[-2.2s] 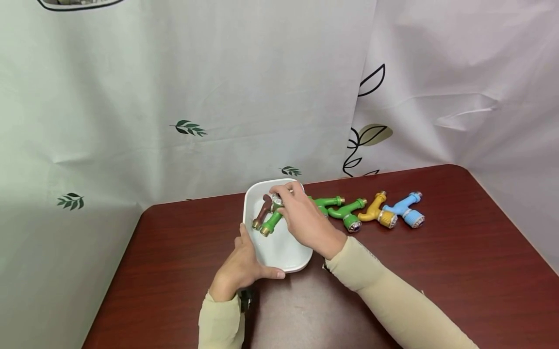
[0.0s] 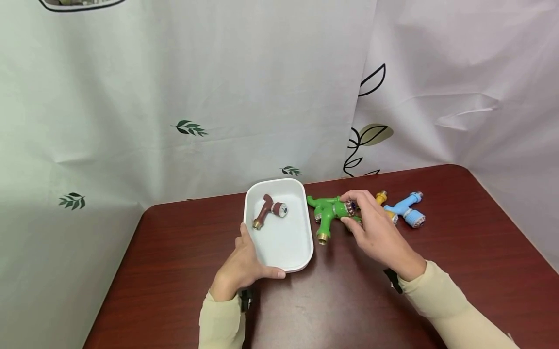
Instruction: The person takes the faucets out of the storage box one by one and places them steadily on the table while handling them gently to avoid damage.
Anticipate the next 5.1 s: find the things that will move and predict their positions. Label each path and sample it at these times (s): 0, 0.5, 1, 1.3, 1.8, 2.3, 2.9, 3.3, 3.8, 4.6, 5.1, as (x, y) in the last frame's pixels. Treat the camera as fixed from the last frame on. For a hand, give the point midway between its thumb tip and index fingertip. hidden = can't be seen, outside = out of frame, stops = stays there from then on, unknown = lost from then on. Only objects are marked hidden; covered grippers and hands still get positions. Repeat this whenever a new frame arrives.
green faucet: (329, 213) (334, 224) (331, 232) (329, 235) (328, 238) (328, 240) (328, 242) (328, 243) (328, 243) (327, 243) (317, 256)
right hand: (340, 211) (343, 223) (341, 232) (338, 235) (336, 240) (336, 244) (340, 248) (341, 248) (340, 248) (334, 237) (322, 227)

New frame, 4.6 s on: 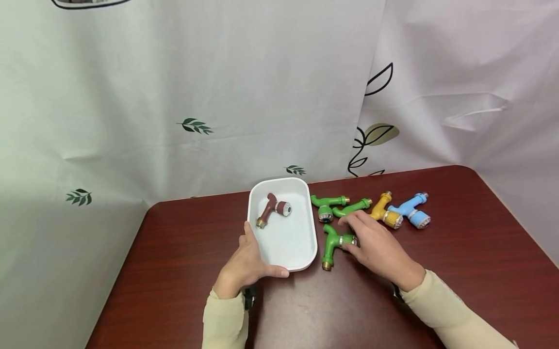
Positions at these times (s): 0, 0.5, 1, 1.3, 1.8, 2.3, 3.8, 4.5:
right hand: (339, 237) (326, 227) (309, 215) (298, 211) (282, 207) (276, 204) (276, 217) (278, 216)

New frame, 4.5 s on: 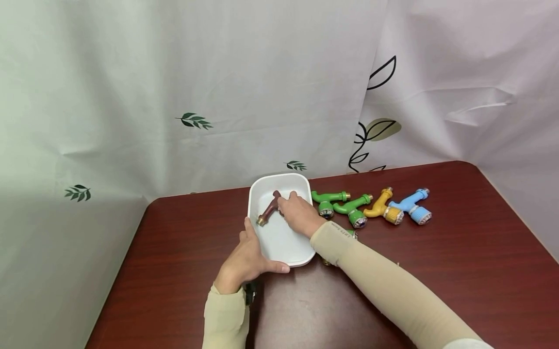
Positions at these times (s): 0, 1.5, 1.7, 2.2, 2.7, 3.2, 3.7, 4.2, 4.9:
brown faucet: (273, 206) (276, 209) (277, 207) (278, 204) (285, 200) (294, 199) (303, 201) (318, 203) (334, 206)
right hand: (279, 212) (276, 206) (278, 205) (279, 202) (287, 200) (297, 201) (308, 204) (325, 208) (346, 215)

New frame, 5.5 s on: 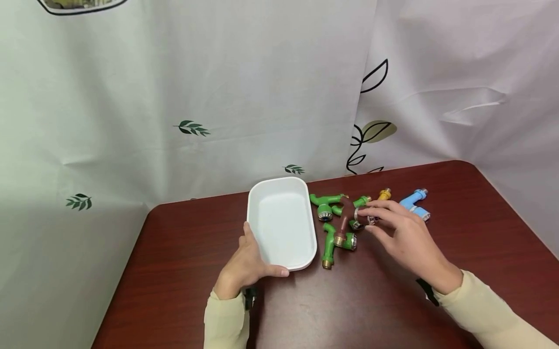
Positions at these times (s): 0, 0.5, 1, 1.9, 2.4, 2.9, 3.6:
brown faucet: (348, 215) (363, 225) (370, 235) (375, 242) (373, 244) stops
right hand: (363, 223) (377, 233) (384, 244) (387, 251) (384, 253) (384, 255) (387, 258)

